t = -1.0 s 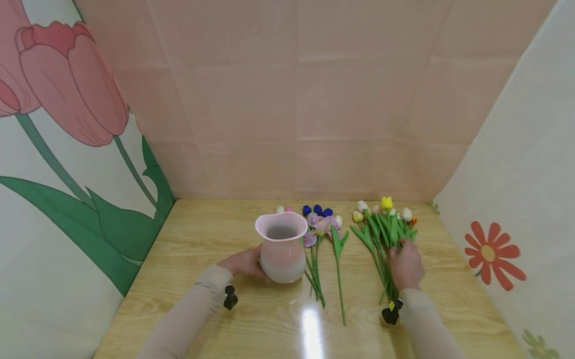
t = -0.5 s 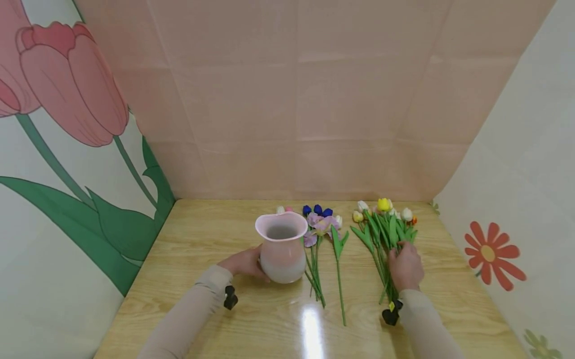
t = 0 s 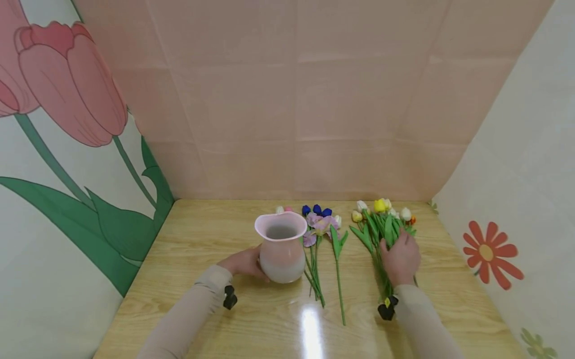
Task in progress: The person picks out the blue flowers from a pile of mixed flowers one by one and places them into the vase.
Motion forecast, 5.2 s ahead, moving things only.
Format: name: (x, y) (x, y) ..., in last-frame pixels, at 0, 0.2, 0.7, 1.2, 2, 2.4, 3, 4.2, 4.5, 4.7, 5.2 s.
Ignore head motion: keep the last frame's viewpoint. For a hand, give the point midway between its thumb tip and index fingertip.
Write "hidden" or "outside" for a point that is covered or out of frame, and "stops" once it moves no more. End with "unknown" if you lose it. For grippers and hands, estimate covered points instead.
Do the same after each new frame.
white tulip: (337, 247) (337, 247) (337, 247) (337, 246) (349, 227) (366, 218) (394, 216) (400, 234) stops
right hand: (408, 233) (396, 228) (356, 245) (355, 261) (367, 242) (384, 234) (413, 228) (415, 243) (412, 231) (400, 223) (351, 237)

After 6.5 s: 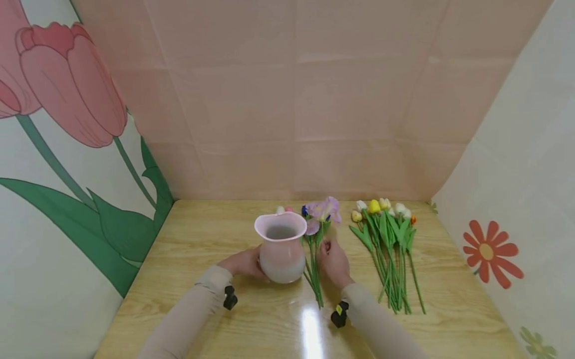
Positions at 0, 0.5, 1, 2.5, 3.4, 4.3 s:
light purple iris: (323, 214) (348, 194) (394, 183) (399, 205) stops
right hand: (338, 245) (366, 222) (411, 211) (405, 225) (322, 257) (323, 263)

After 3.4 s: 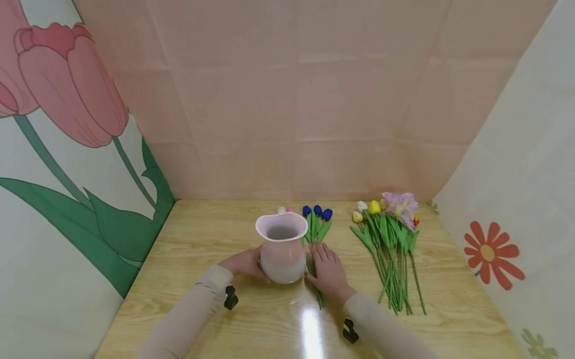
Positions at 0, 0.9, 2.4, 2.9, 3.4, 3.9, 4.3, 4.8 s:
pink tulip: (290, 209) (291, 210) (349, 195) (381, 198) (389, 218) stops
right hand: (323, 258) (324, 263) (371, 219) (402, 223) (407, 235) (407, 239) (404, 234) (356, 236)

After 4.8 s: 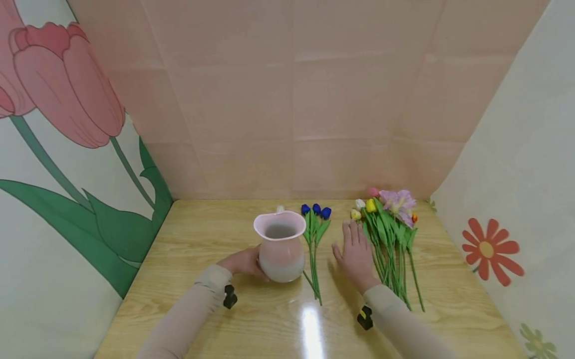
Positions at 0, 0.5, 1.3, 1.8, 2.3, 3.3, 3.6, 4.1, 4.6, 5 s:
white tulip: (279, 208) (279, 208) (279, 209) (278, 211) (309, 212) (392, 199) (397, 214) stops
right hand: (354, 234) (316, 263) (321, 255) (327, 244) (341, 233) (412, 223) (413, 232) (410, 239) (411, 236) (387, 230)

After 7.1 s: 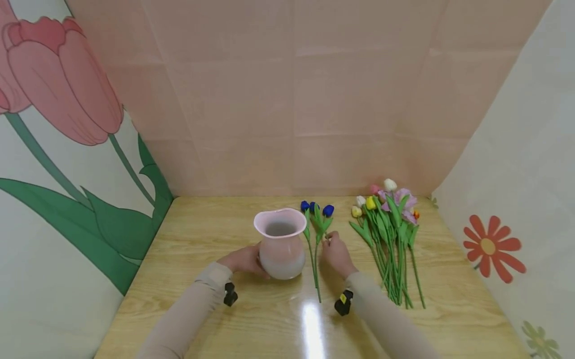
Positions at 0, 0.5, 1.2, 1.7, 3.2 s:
blue tulip: (320, 227) (323, 191) (314, 187) (312, 188) (298, 194)
left hand: (287, 261) (287, 262) (285, 261) (256, 187) (314, 195)
right hand: (341, 238) (352, 213) (340, 214) (338, 214) (352, 210)

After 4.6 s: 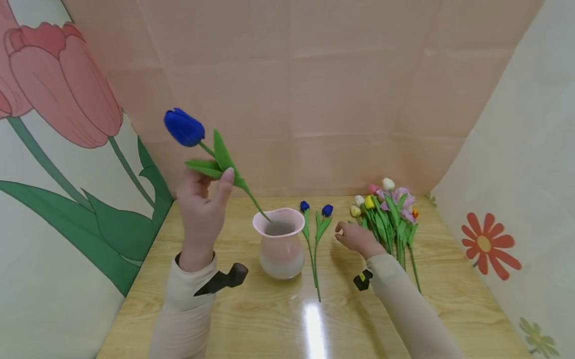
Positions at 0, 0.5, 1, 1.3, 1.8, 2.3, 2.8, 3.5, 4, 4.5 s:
blue tulip: (233, 175) (249, 184) (257, 195) (262, 204) (268, 214) (269, 216) (289, 217) stops
left hand: (242, 167) (262, 180) (273, 192) (277, 202) (282, 215) (284, 219) (262, 217) (276, 262) (286, 263) (285, 263)

